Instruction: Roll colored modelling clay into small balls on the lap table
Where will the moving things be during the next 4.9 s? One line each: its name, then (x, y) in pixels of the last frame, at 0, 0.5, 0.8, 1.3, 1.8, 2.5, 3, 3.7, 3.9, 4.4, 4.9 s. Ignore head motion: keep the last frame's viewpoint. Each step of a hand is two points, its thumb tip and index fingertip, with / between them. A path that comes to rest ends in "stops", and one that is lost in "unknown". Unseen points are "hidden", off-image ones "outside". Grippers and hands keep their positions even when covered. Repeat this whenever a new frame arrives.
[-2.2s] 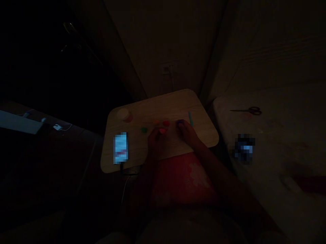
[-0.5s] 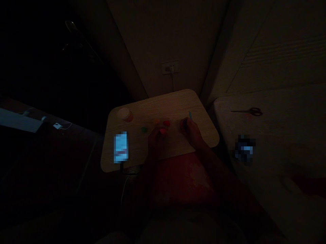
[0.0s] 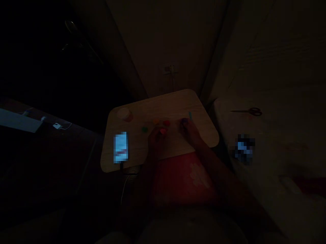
purple clay piece: (185, 122) (186, 123) (184, 124) hidden hidden hidden (180, 124) (180, 120) (178, 122) (178, 125) (182, 126)
left hand: (166, 131)/(166, 131) (166, 131)/(166, 130) (166, 131)/(166, 131) (166, 131)/(167, 130) (166, 131)/(166, 130) (165, 131)/(166, 131) (165, 131)/(166, 130) (167, 133)/(170, 137) (168, 132)/(171, 137) (168, 130)/(168, 138) (169, 132)/(173, 136)
right hand: (182, 121)/(180, 123) (180, 123)/(181, 117) (177, 126)/(180, 123) (174, 128)/(175, 129) (177, 126)/(179, 132) (176, 127)/(176, 128) (178, 125)/(176, 127) (180, 125)/(182, 115) (180, 126)/(180, 115) (176, 133)/(177, 116) (168, 137)/(164, 127)

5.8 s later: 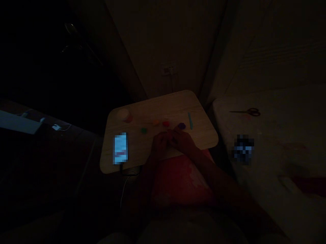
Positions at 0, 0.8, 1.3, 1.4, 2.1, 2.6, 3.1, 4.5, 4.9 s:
left hand: (169, 134)/(172, 138) (169, 133)/(171, 139) (167, 132)/(170, 139) (165, 131)/(169, 137) (169, 135)/(173, 133) (169, 135)/(169, 134) (170, 135)/(170, 129) (172, 136)/(175, 131) (172, 138)/(174, 130)
right hand: (168, 139)/(166, 132) (168, 139)/(167, 133) (170, 134)/(170, 134) (171, 133)/(170, 134) (170, 135)/(171, 141) (167, 135)/(167, 138) (167, 134)/(166, 136) (169, 135)/(169, 139) (169, 136)/(170, 142)

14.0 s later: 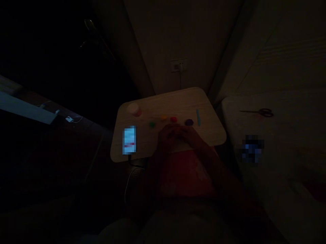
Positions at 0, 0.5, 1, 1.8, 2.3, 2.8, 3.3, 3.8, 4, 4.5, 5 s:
right hand: (174, 130)/(176, 136) (177, 128)/(179, 135) (177, 130)/(179, 134) (174, 129)/(175, 135) (173, 130)/(173, 135) (174, 130)/(173, 133) (174, 129)/(175, 135) (173, 130)/(173, 135) (171, 129)/(173, 135) (174, 130)/(175, 136) (174, 130)/(170, 131)

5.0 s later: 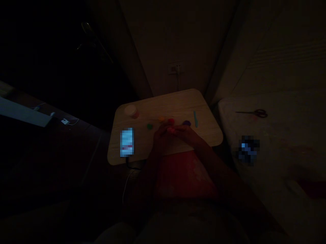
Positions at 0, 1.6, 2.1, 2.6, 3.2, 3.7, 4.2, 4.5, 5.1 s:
left hand: (172, 130)/(175, 128) (173, 131)/(176, 127) (176, 133)/(176, 126) (178, 135)/(177, 126) (175, 133)/(178, 132) (174, 132)/(177, 129) (175, 133)/(177, 124) (176, 134)/(177, 126) (173, 132)/(176, 133)
right hand: (172, 132)/(168, 133) (170, 130)/(170, 133) (171, 131)/(172, 135) (174, 131)/(175, 136) (172, 132)/(174, 137) (171, 133)/(171, 135) (172, 130)/(172, 134) (173, 130)/(173, 133) (173, 130)/(173, 136)

